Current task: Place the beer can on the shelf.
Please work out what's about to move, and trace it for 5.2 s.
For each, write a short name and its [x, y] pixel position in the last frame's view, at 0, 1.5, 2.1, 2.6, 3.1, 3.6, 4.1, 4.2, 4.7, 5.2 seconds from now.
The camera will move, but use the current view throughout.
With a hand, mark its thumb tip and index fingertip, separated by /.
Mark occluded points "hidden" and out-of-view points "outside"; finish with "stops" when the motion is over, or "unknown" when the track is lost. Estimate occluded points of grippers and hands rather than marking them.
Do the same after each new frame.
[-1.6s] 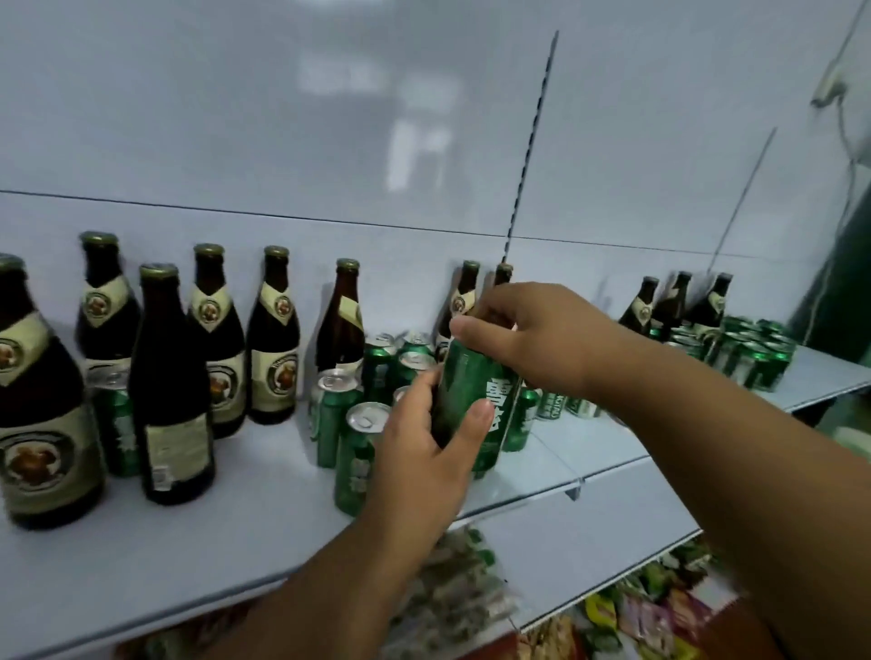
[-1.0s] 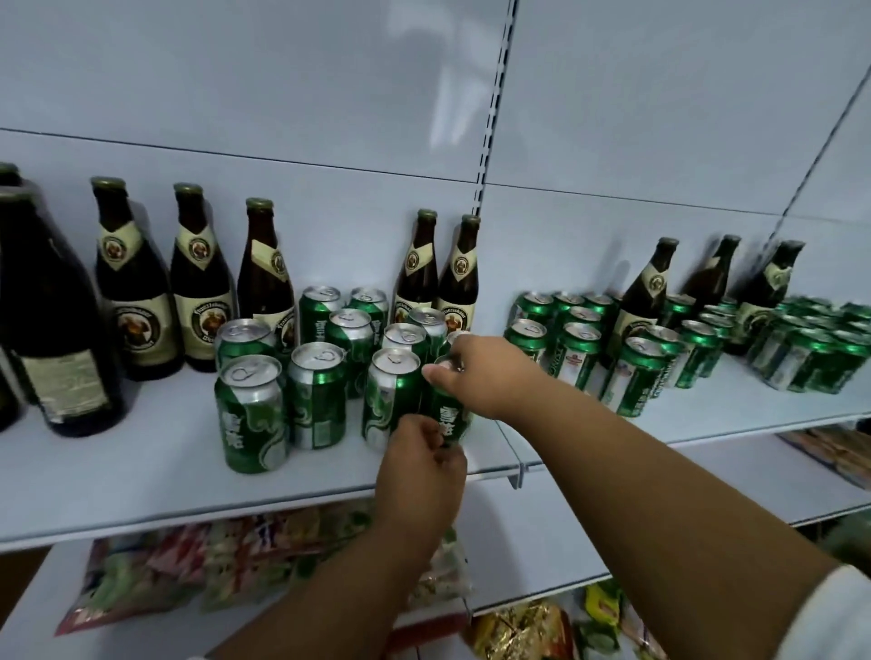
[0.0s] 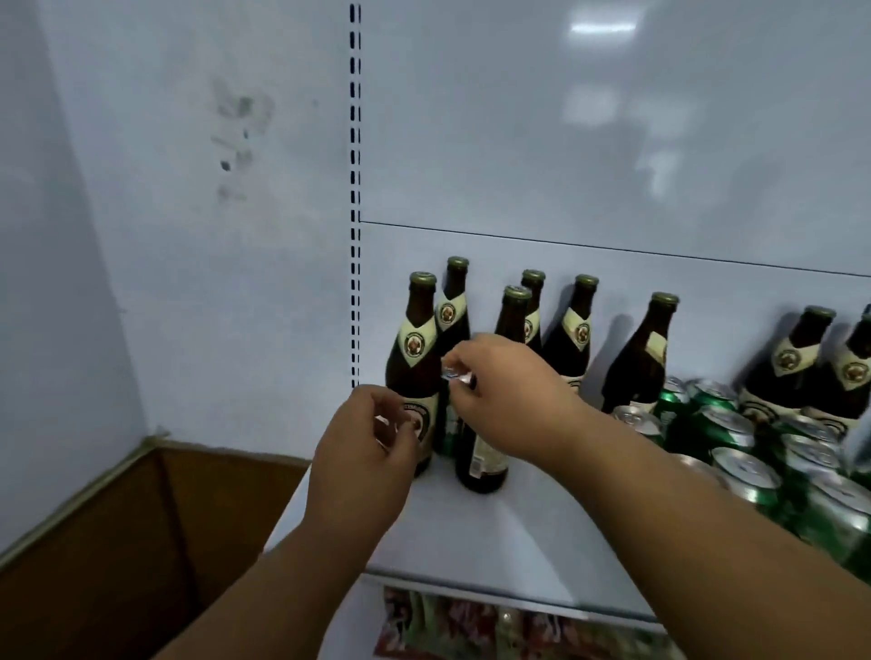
green Snow beer can: [449, 411] [449, 411] [444, 408] [508, 403] outside outside outside stops
brown beer bottle with cream label: [414, 374] [389, 343] [387, 336] stops
brown beer bottle with cream label: [493, 395] [530, 380] [540, 362] stops
left hand: [411, 418]/[405, 411] [403, 368]/[384, 329] [421, 420]/[419, 378] [512, 446]/[502, 383] outside outside outside outside outside outside
right hand: [451, 372]/[446, 374] [505, 369]/[567, 359] [429, 394]/[460, 389] [497, 366]/[547, 352] outside outside outside outside outside outside

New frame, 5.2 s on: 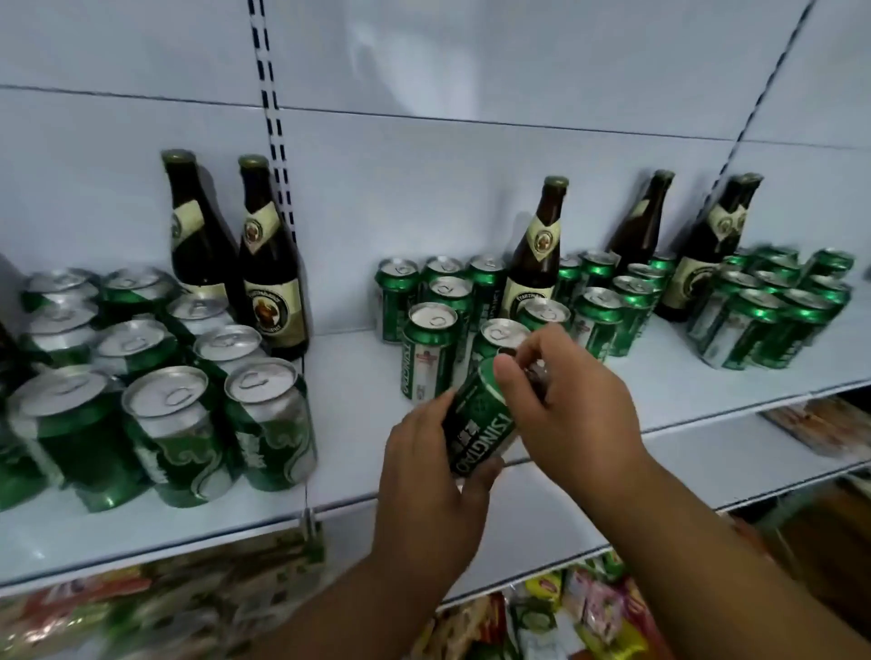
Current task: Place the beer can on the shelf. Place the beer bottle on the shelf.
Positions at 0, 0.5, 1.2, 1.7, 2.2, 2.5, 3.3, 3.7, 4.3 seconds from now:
green Tsingtao beer can: [482, 416] [625, 371] [529, 366] stops
brown beer bottle with cream label: [533, 259] [533, 259] [533, 259] [549, 228] [492, 124] [229, 221] outside outside outside
left hand: [495, 452]/[460, 388] [659, 397]/[625, 366] [611, 330]/[608, 299] [547, 253]/[524, 212] [520, 226]/[464, 167] [307, 356]/[193, 281] outside outside outside
right hand: [497, 356]/[521, 373] [631, 346]/[655, 336] [588, 252]/[594, 236] [552, 189]/[564, 187] [479, 15]/[505, 29] [131, 106]/[177, 109] unknown

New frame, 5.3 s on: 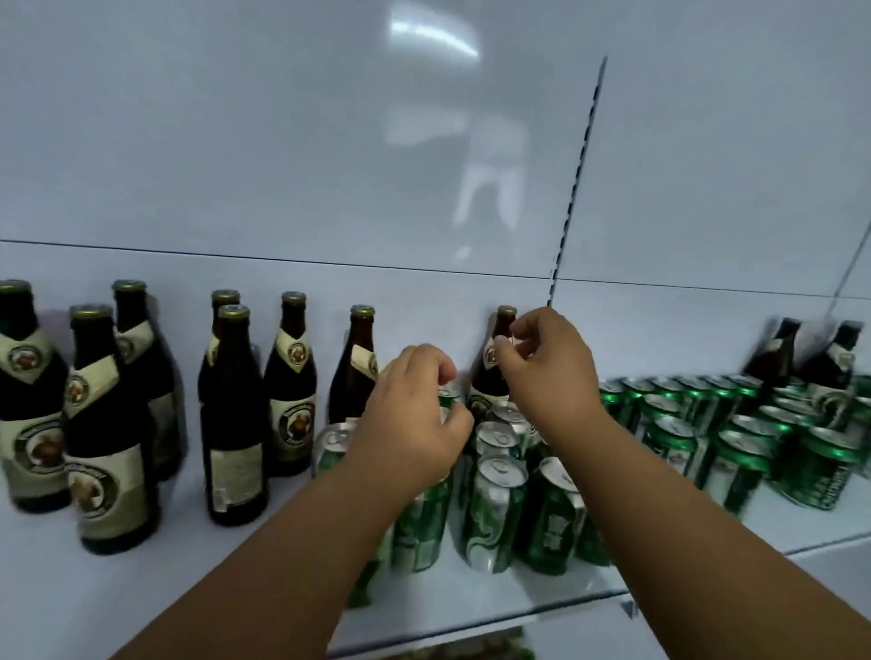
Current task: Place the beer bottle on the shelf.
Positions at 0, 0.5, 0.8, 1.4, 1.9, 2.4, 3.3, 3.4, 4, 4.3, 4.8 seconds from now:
brown beer bottle with cream label: [493, 367] [490, 365] [521, 274] [188, 338] outside outside stops
brown beer bottle with cream label: [536, 375] [536, 375] [536, 375] [536, 375] [536, 375] [536, 375] [536, 375] [536, 375] [534, 378] [548, 363] [482, 305]
left hand: [458, 396]/[451, 373] [491, 382]/[483, 364] [517, 328]/[464, 278] [269, 384]/[183, 316] [11, 560]/outside [45, 528]/outside [208, 495]/[197, 470] [283, 473]/[278, 447] [528, 386]/[522, 361] [546, 373]/[530, 337] [516, 346]/[482, 291]
right hand: [501, 336]/[512, 333] [491, 326]/[501, 334] [526, 200]/[539, 211] [113, 152]/[118, 175] outside outside [223, 394]/[253, 351] [324, 381]/[346, 345] [525, 356]/[522, 344] [562, 301]/[546, 309] [497, 189]/[472, 174]

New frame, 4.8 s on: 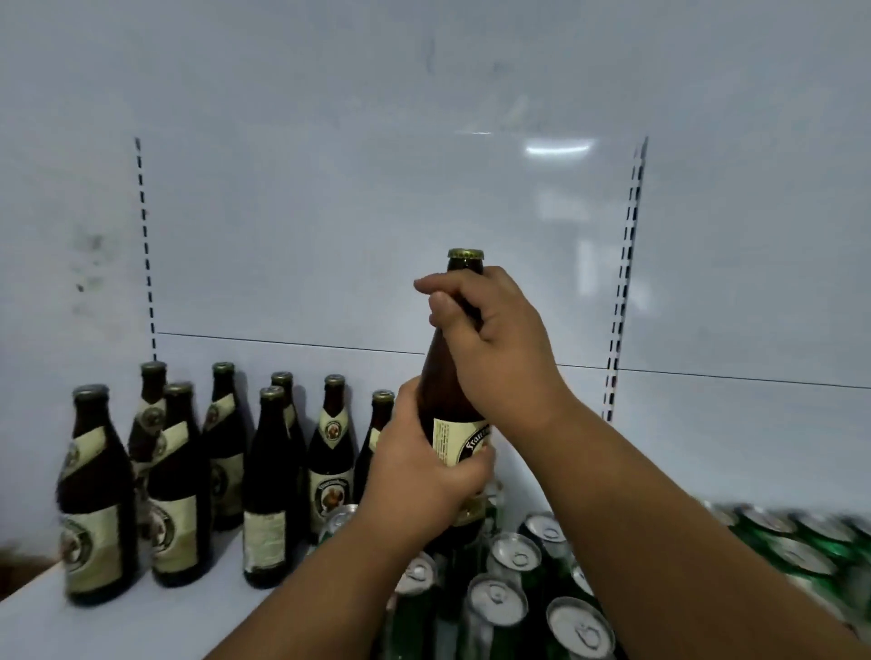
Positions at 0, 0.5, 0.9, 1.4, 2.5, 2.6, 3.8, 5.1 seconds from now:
brown beer bottle with cream label: [456, 401] [182, 524] [185, 529] [229, 514] hidden hidden hidden hidden
left hand: [491, 450]/[455, 386] [208, 574]/[180, 495] [200, 585]/[178, 502] [224, 583]/[230, 522] outside outside outside outside
right hand: [437, 291]/[412, 280] [141, 448]/[137, 449] [151, 467]/[159, 471] [178, 485]/[198, 440] outside outside outside outside

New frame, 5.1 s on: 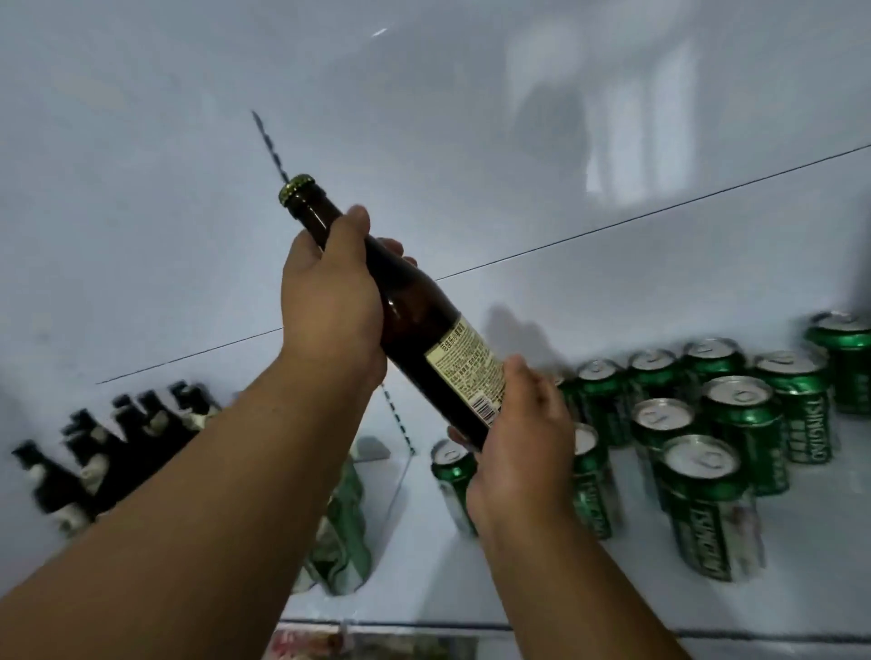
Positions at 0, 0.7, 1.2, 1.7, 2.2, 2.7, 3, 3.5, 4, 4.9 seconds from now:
brown beer bottle with cream label: [415, 327] [29, 483] outside [43, 511] [62, 510] stops
left hand: [361, 212]/[367, 226] outside outside [8, 468]/[11, 458] [42, 469]/[47, 464] outside [79, 529]/[75, 515] [374, 643]/[382, 621] [752, 479]/[795, 443] outside/[862, 257]
right hand: [508, 352]/[489, 361] [108, 511]/[84, 522] [60, 545]/[53, 553] [73, 547]/[96, 540] [66, 552]/[100, 525] [13, 505]/[25, 477] [62, 501]/[68, 467] [397, 605]/[418, 546] outside outside

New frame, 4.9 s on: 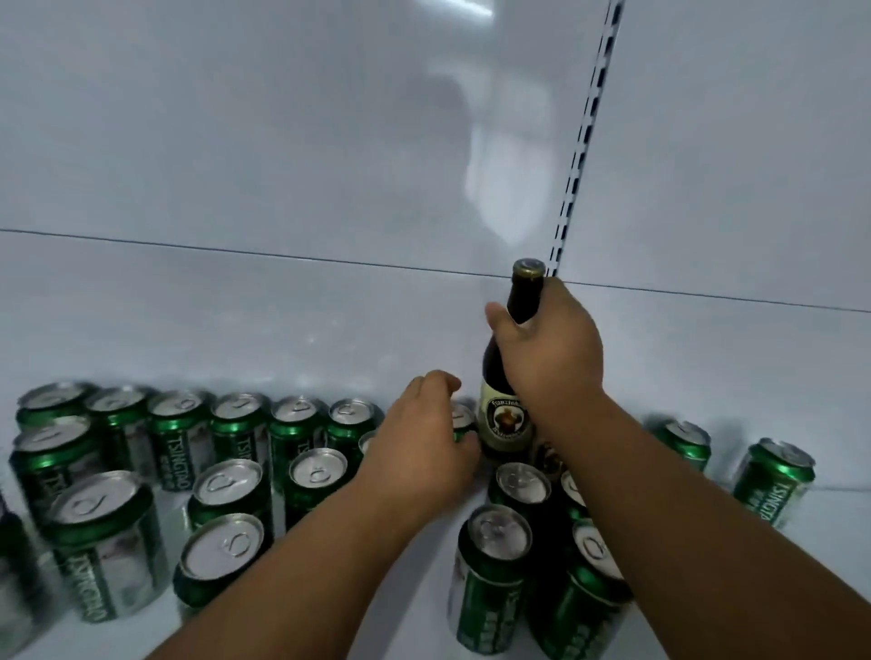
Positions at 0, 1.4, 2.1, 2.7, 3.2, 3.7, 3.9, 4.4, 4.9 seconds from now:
brown beer bottle with cream label: [512, 365] outside outside outside outside outside outside hidden hidden
left hand: [474, 421]/[457, 369] outside outside outside outside outside outside outside [484, 551]/[498, 489]

